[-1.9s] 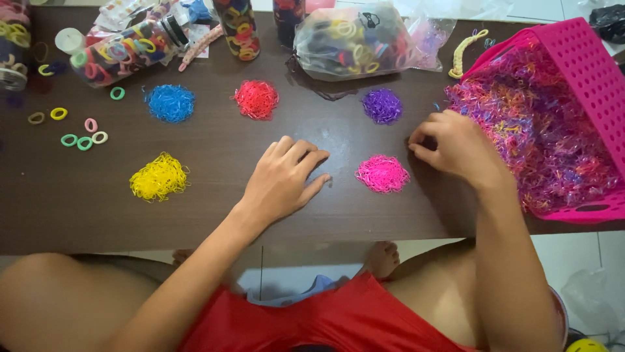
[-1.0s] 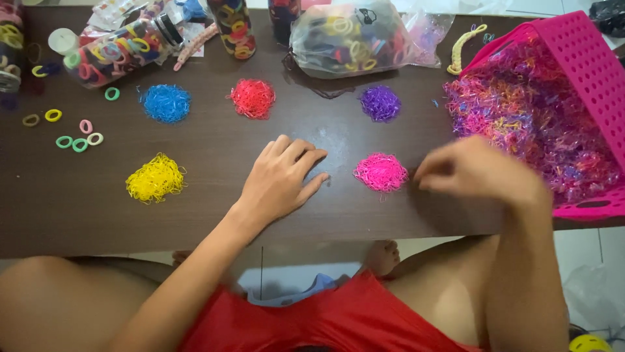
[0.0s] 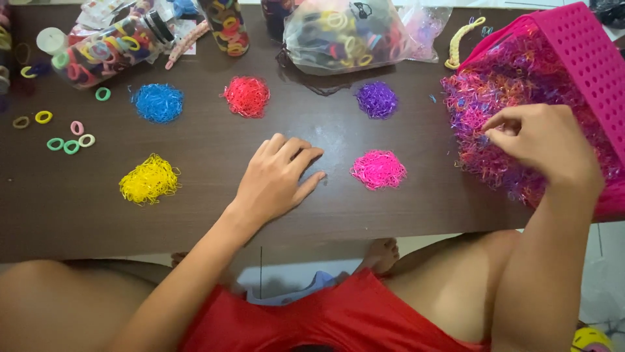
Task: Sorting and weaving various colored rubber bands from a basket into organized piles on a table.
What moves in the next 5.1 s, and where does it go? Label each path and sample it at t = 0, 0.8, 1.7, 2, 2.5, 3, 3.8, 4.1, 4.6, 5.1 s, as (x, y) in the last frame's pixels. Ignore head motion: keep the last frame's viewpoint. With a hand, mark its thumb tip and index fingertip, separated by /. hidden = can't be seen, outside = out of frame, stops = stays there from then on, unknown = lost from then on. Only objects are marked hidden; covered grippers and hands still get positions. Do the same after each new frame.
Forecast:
right hand: (500, 138)/(494, 127) (482, 141)/(479, 130) (487, 129)/(486, 118) (490, 123)/(486, 115) (478, 120)/(474, 113) (476, 125)/(465, 113) (480, 117)/(475, 111) (477, 120)/(472, 112) (479, 120)/(469, 108) (452, 120)/(450, 108)

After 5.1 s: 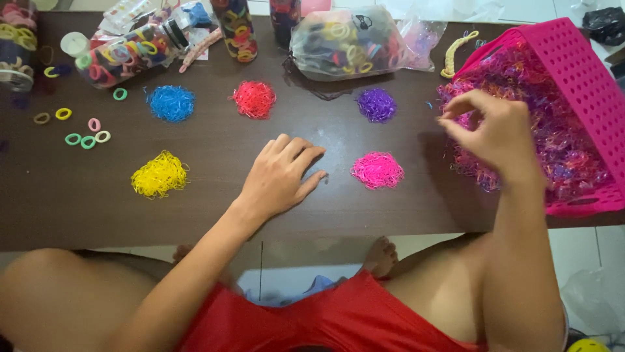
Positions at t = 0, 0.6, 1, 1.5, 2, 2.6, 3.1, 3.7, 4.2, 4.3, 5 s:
small blue rubber band: (430, 105) (430, 105) (430, 105) (430, 105) (397, 126) (349, 157) (336, 171) (326, 165) (327, 168) hidden hidden
small yellow rubber band: (438, 118) (337, 176) hidden hidden hidden hidden hidden hidden hidden hidden hidden
left hand: (323, 170)/(319, 149) (334, 174)/(335, 170) (222, 144)/(211, 142) (144, 179)/(135, 170) (232, 183)/(224, 170) (326, 174)/(326, 157) (330, 171)/(333, 165) (321, 168)/(322, 170) (323, 168)/(326, 171) (312, 161)/(314, 162) (166, 102)/(163, 94)
right hand: (448, 122)/(446, 110) (348, 174)/(344, 170) (431, 116)/(432, 112) (486, 106)/(490, 96) (427, 104)/(438, 101) (358, 160)/(360, 162) (344, 175)/(348, 175) (327, 171)/(328, 170) (330, 173)/(332, 180) (327, 177)/(333, 181) (452, 108)/(456, 105)

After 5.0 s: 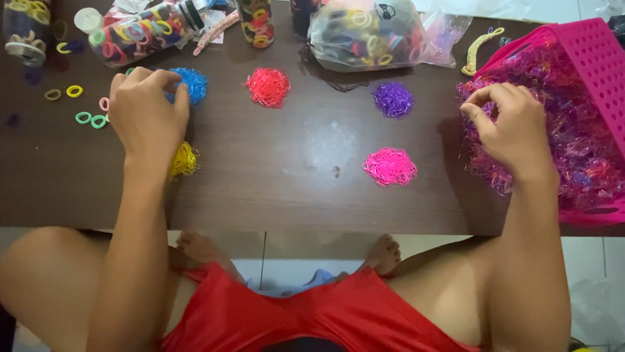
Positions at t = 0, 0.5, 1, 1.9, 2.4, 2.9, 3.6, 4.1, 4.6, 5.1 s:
small red rubber band: hidden hidden hidden hidden hidden hidden (375, 140) (346, 161) (251, 81) hidden
left hand: (179, 88)/(176, 79) (264, 114)/(266, 102) (277, 125)/(278, 117) (278, 126)/(277, 119) (276, 126)/(277, 119) (277, 127)/(277, 119) (308, 147)/(313, 134) (339, 163)/(342, 156) (247, 85)/(246, 83) (285, 122)/(284, 111)
right hand: (469, 109)/(474, 106) (463, 110)/(463, 104) (513, 101)/(513, 86) (468, 118)/(470, 115) (452, 126)/(451, 116) (447, 138)/(440, 124) (383, 147)/(380, 138) (357, 163)/(351, 156) (371, 150)/(370, 138) (484, 99)/(479, 89)

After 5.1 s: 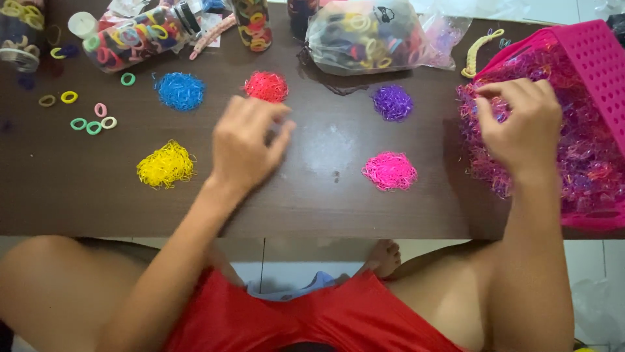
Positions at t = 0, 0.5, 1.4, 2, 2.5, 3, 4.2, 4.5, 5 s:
left hand: (286, 122)/(285, 112) (311, 148)/(310, 137) (312, 151)/(311, 137) (311, 151)/(310, 136) (309, 152)/(307, 137) (312, 150)/(310, 136) stops
right hand: (487, 98)/(482, 88) (459, 129)/(462, 116) (441, 113)/(440, 109) (461, 93)/(457, 89) unknown

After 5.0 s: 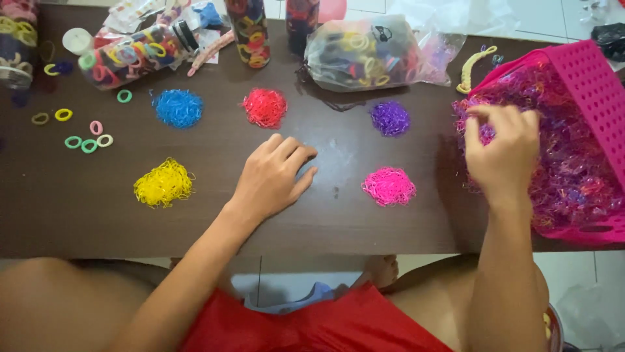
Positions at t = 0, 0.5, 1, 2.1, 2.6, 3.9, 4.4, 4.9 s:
right hand: (477, 121)/(472, 112) (472, 123)/(471, 118) (467, 124)/(470, 120) (457, 123)/(465, 119) (454, 125)/(457, 124) (362, 190)/(366, 181) (366, 186)/(365, 186) (368, 185)/(369, 188)

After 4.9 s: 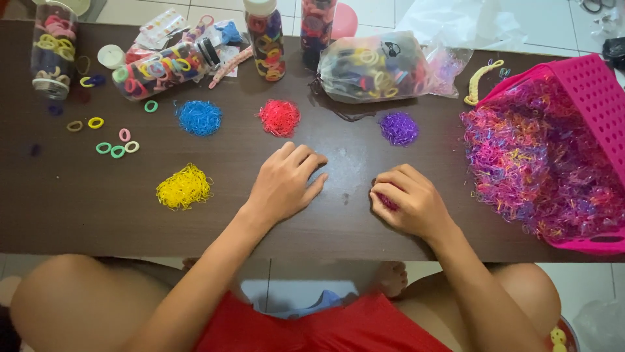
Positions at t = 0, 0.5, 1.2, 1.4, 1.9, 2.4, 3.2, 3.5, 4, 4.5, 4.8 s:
right hand: (374, 189)/(376, 192) (456, 142)/(452, 135) (499, 139)/(492, 133) (495, 138)/(490, 132) (469, 137)/(477, 133) (484, 134)/(485, 134) (484, 133)/(483, 132) (489, 134)/(485, 132) (490, 135)/(488, 130) (464, 142)/(469, 144) (464, 141)/(469, 142)

